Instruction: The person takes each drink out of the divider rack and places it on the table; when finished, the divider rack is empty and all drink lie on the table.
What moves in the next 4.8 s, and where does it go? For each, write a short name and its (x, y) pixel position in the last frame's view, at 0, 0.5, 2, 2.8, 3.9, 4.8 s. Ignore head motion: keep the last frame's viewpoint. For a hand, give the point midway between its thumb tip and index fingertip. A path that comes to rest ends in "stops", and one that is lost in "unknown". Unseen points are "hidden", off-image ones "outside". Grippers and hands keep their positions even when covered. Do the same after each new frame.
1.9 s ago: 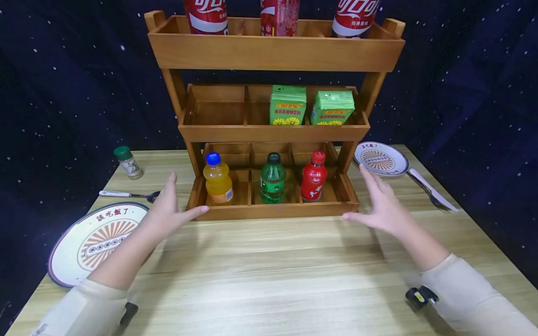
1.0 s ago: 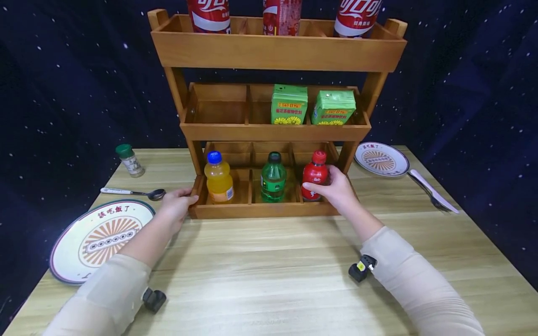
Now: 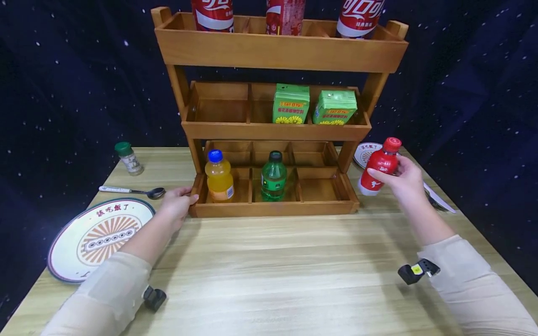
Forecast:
red drink bottle: (380, 168) (376, 183) stops
green soda bottle: (273, 177) (273, 177) (274, 177) (323, 178) (374, 212) (369, 213)
right hand: (369, 162) (367, 179) (268, 179) (320, 176) (369, 207) (237, 172)

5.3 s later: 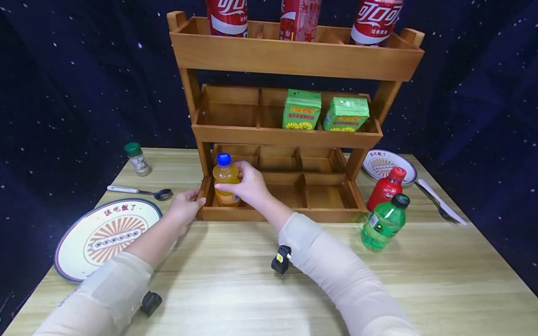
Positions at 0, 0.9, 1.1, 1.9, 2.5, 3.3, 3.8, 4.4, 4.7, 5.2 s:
orange juice bottle with blue cap: (226, 180) (270, 183) (296, 201) (343, 222) (355, 219) stops
green tea carton: (346, 115) (346, 115) (346, 115) (346, 115) (346, 115) (347, 114) (364, 101) (304, 224) (299, 231) (300, 229)
right hand: (220, 175) (265, 176) (292, 192) (338, 210) (353, 168) (339, 111) (358, 101) (299, 215) (292, 222) (294, 204)

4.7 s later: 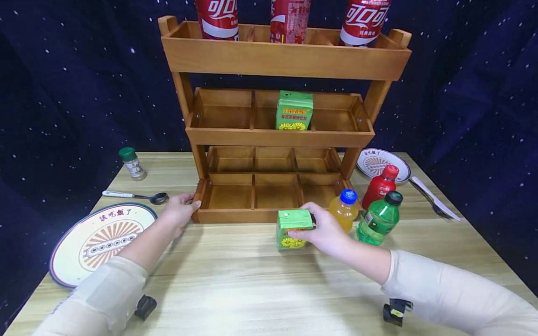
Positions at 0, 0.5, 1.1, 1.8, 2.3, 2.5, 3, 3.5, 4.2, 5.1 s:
green tea carton: (294, 111) (294, 111) (294, 111) (294, 112) (298, 108) (288, 135) (245, 224) (238, 228) (249, 230) (256, 226)
right hand: (288, 222) (289, 204) (305, 117) (290, 111) (297, 110) (289, 134) (242, 217) (236, 224) (248, 224) (273, 151)

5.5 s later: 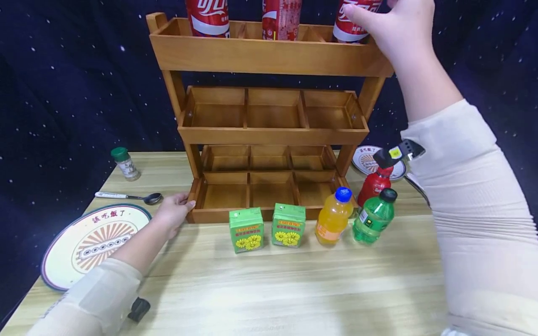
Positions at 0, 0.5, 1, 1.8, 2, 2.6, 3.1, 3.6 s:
red cola can: (355, 20) (356, 17) (303, 96) (205, 241) (192, 245) (191, 235) stops

